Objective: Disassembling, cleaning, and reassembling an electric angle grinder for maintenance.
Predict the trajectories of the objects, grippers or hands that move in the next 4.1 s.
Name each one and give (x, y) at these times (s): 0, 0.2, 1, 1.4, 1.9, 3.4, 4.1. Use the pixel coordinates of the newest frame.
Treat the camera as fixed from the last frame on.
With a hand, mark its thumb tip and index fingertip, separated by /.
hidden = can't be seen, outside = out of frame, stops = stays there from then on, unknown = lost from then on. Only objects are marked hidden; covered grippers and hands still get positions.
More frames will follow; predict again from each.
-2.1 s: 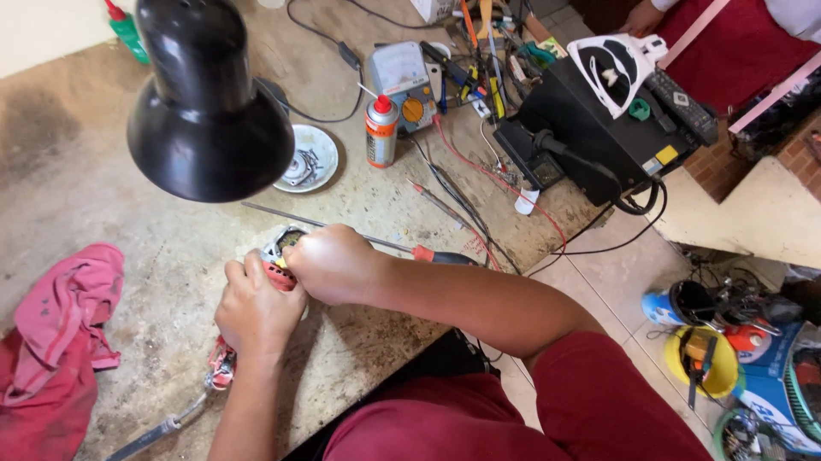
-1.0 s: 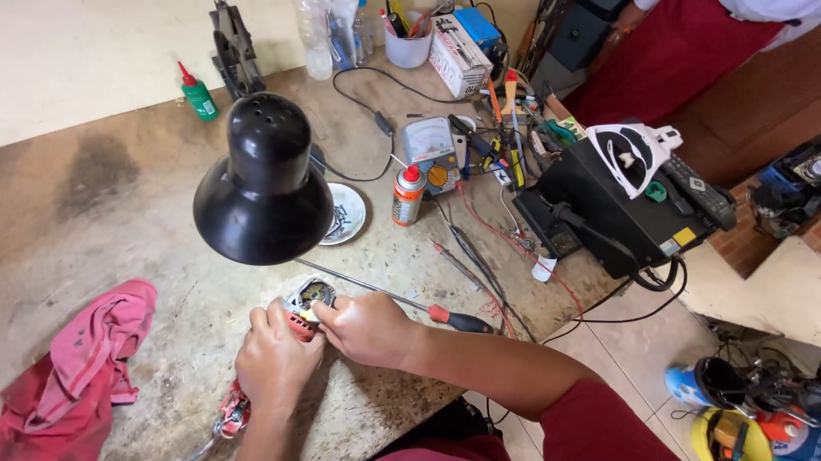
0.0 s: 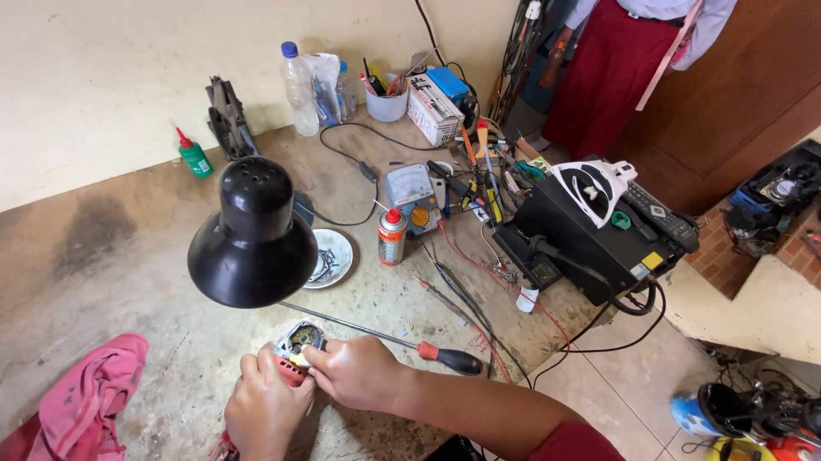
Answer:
red angle grinder: (277, 387) (277, 389) (267, 398) (282, 400) (292, 412) (260, 429) (245, 452)
small yellow-tipped tester screwdriver: (301, 360) (301, 360) (353, 367) (377, 371) (357, 388) hidden hidden
left hand: (307, 370)/(269, 353) (310, 371)/(268, 352) (319, 370)/(264, 346) (330, 389)/(280, 354) (338, 402)/(302, 360) (319, 380)/(317, 390) (317, 381)/(311, 381)

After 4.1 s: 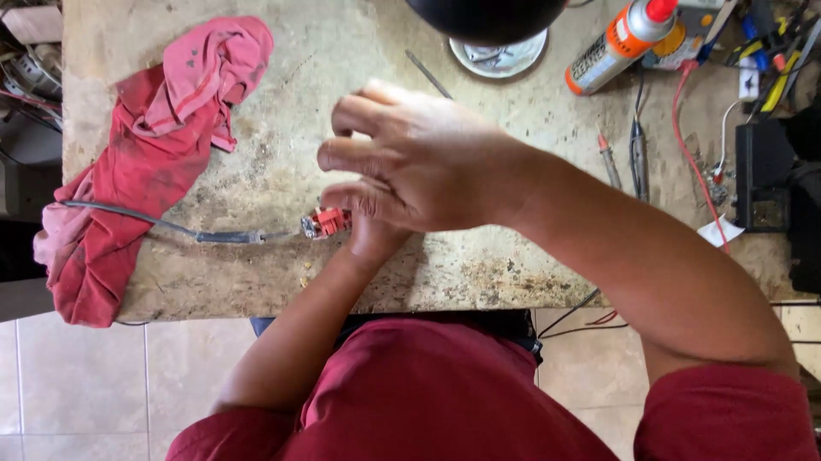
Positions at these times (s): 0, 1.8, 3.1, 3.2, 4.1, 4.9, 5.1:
red angle grinder: (344, 219) (385, 214) (327, 217) (335, 216) (345, 215) (334, 227) (334, 225)
long screwdriver with black and red handle: (434, 81) (686, 211) (508, 222) (542, 236) (569, 269) (520, 246) (531, 256)
left hand: (435, 192)/(432, 190) (388, 216)/(398, 172) (334, 197)/(352, 171) (330, 218)/(355, 168) (368, 235)/(355, 196) (361, 243)/(359, 205) (360, 238)/(358, 200)
right hand: (334, 203)/(357, 176) outside/(800, 215) (517, 245)/(509, 216) (542, 259)/(539, 226) (572, 273)/(562, 257) (524, 254)/(501, 229) (536, 261)/(533, 247)

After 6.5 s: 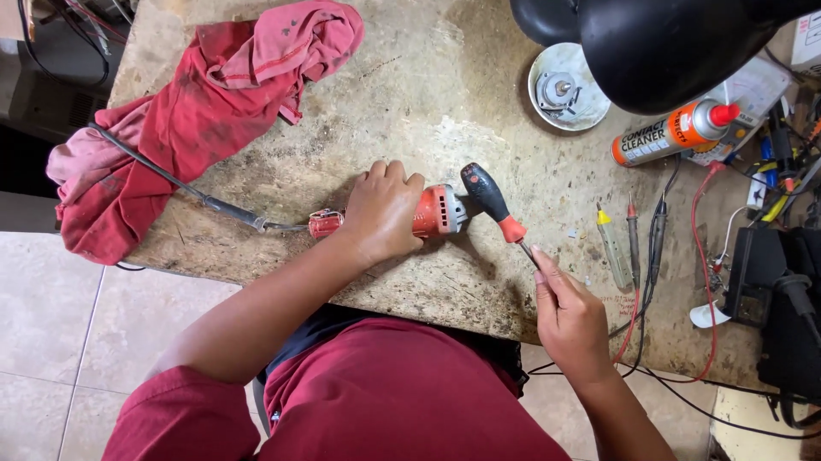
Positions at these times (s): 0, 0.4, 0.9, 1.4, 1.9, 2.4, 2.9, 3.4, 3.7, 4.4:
red angle grinder: (400, 215) (404, 201) (400, 206) (397, 214) (423, 231) (413, 231) stops
long screwdriver with black and red handle: (531, 256) (563, 282) (597, 304) (592, 242) (573, 250) stops
left hand: (412, 244)/(413, 191) (410, 227)/(407, 185) (406, 233)/(399, 191) (389, 231)/(398, 201) (435, 223)/(439, 215) (422, 215)/(431, 200) (415, 235)/(428, 197) (422, 252)/(436, 198) (426, 254)/(438, 198) (414, 239)/(445, 203)
right hand: (542, 275)/(531, 250) (565, 299)/(563, 270) (593, 302)/(592, 280) (593, 268)/(595, 238) (469, 310)/(496, 230) (438, 280)/(467, 224) (428, 272)/(460, 212) (436, 264)/(466, 214) (437, 260)/(465, 212) (440, 271)/(468, 213)

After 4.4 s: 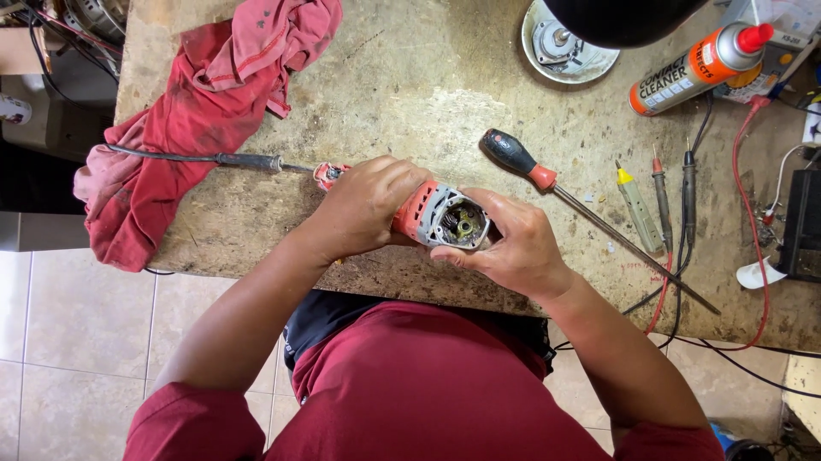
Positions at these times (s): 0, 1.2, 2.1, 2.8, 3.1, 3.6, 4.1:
red angle grinder: (408, 206) (413, 217) (414, 220) (410, 217) (412, 216) (390, 213) (383, 199)
left hand: (411, 219)/(436, 179) (424, 242)/(440, 190) (423, 251)/(439, 195) (418, 251)/(441, 190) (413, 254)/(443, 191) (410, 261)/(420, 180) (394, 258)/(411, 166)
right hand: (429, 250)/(458, 187) (447, 256)/(459, 197) (450, 260)/(461, 199) (450, 257)/(465, 197) (460, 260)/(467, 194) (411, 267)/(438, 164) (407, 250)/(440, 154)

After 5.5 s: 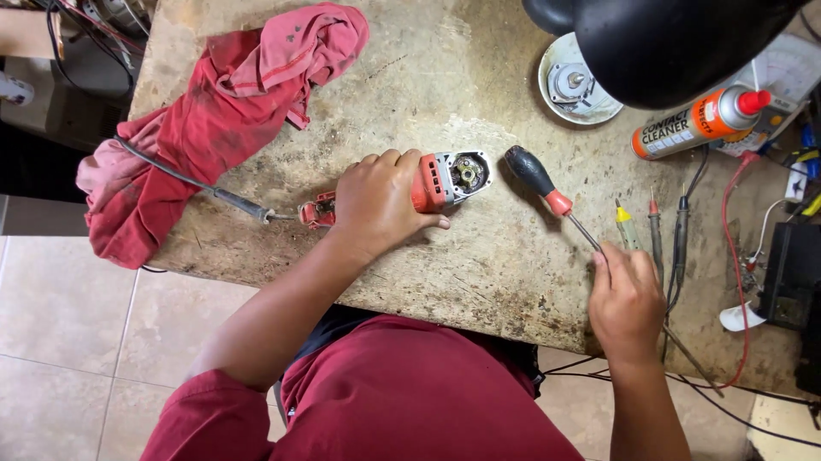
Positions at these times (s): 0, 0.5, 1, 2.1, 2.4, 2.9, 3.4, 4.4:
red angle grinder: (400, 191) (406, 206) (398, 219) (399, 218) (396, 160) (402, 186) (400, 179) (396, 197)
long screwdriver with black and red handle: (595, 245) (576, 265) (577, 279) (567, 261) (584, 249) (552, 253) (617, 298) (602, 296)
left hand: (454, 232)/(414, 156) (447, 216)/(443, 209) (427, 245)/(427, 223) (430, 248)/(427, 227) (430, 197)/(410, 116) (427, 218)/(412, 166) (413, 207)/(410, 139) (407, 222)/(412, 163)
right hand: (601, 258)/(603, 244) (588, 299)/(586, 276) (592, 310)/(571, 290) (584, 296)/(574, 267) (593, 283)/(591, 253) (568, 285)/(557, 253) (619, 307)/(615, 298) (601, 303)/(599, 294)

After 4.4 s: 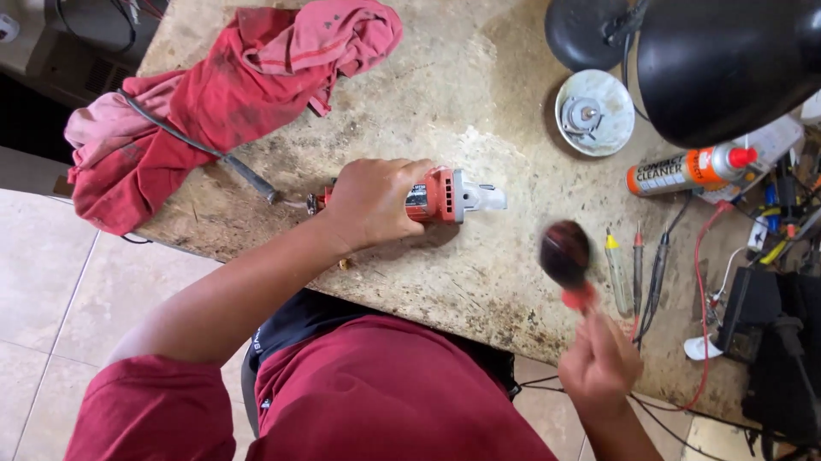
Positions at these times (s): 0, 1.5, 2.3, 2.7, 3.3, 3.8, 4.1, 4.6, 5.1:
red angle grinder: (410, 197) (421, 226) (423, 224) (415, 228) (413, 227) (414, 225) (429, 209) (443, 167) (443, 166)
long screwdriver with black and red handle: (589, 318) (568, 255) stops
left hand: (417, 224)/(431, 167) (450, 234)/(459, 214) (457, 232)/(461, 212) (449, 230)/(455, 213) (431, 242)/(459, 213) (430, 243)/(461, 208) (442, 264)/(462, 191) (453, 205)/(479, 145) (456, 210)/(472, 144)
right hand: (590, 324)/(593, 315) (442, 276)/(486, 230) (450, 281)/(485, 219) (441, 277)/(476, 222) (445, 281)/(476, 225) (443, 276)/(476, 221) (480, 266)/(502, 208) (550, 277)/(546, 260) (544, 282)/(552, 265)

